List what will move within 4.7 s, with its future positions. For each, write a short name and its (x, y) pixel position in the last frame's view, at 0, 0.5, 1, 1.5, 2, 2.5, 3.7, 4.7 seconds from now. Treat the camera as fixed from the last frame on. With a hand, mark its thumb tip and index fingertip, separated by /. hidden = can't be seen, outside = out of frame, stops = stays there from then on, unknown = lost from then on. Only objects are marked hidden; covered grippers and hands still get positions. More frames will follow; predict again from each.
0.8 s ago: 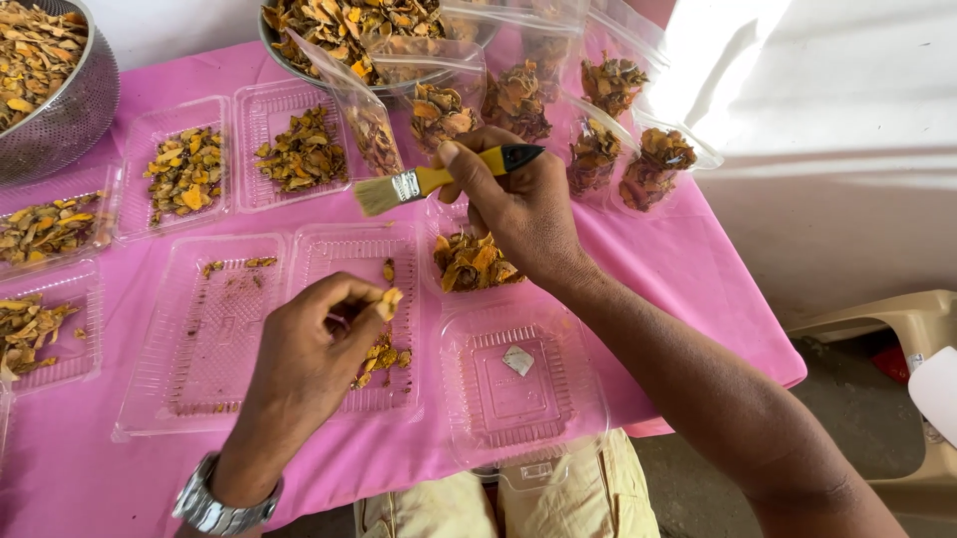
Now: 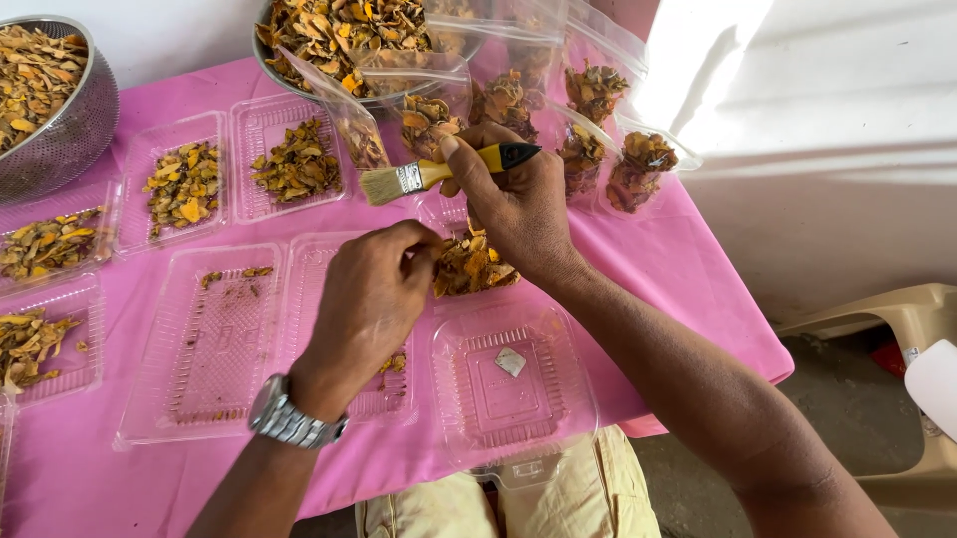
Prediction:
yellow and black paintbrush: (446, 170) (433, 187) (432, 191) (430, 195) (421, 207) (408, 265) (438, 175) (345, 161)
small dried turmeric piece: hidden hidden (366, 355) (361, 357) (331, 339) (336, 317) (414, 310) (414, 310)
left hand: (432, 260)/(443, 259) (341, 407)/(366, 343) (358, 374)/(374, 355) (343, 385)/(351, 375) (326, 348)/(332, 333) (328, 326)/(337, 312) (429, 218)/(423, 196) (350, 172)/(342, 158)
right hand: (453, 137)/(441, 156) (427, 160)/(432, 186) (422, 166)/(425, 192) (423, 168)/(423, 189) (414, 178)/(409, 198) (388, 239)/(390, 259) (420, 157)/(419, 160) (394, 330)/(410, 321)

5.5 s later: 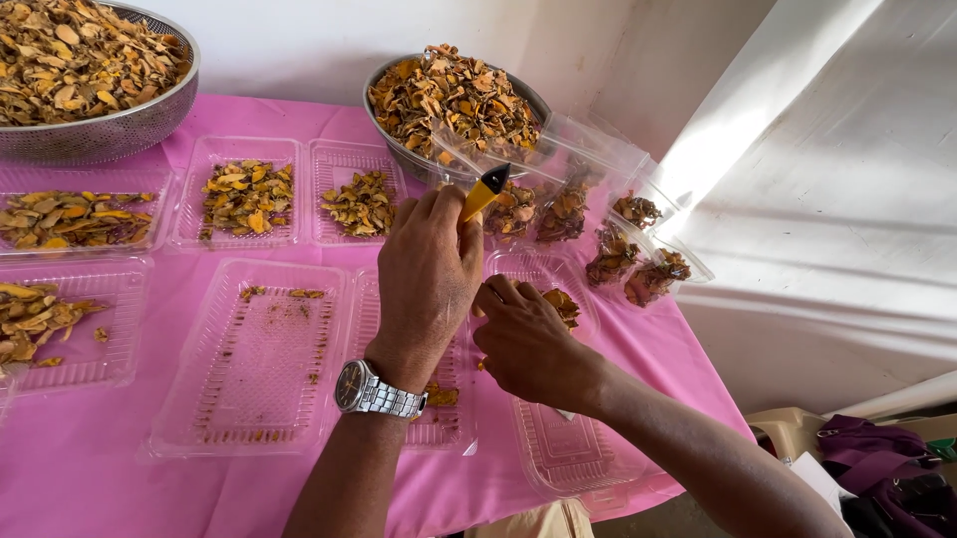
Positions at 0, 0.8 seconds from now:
right hand: (487, 364)/(490, 353) (502, 332)/(504, 322)

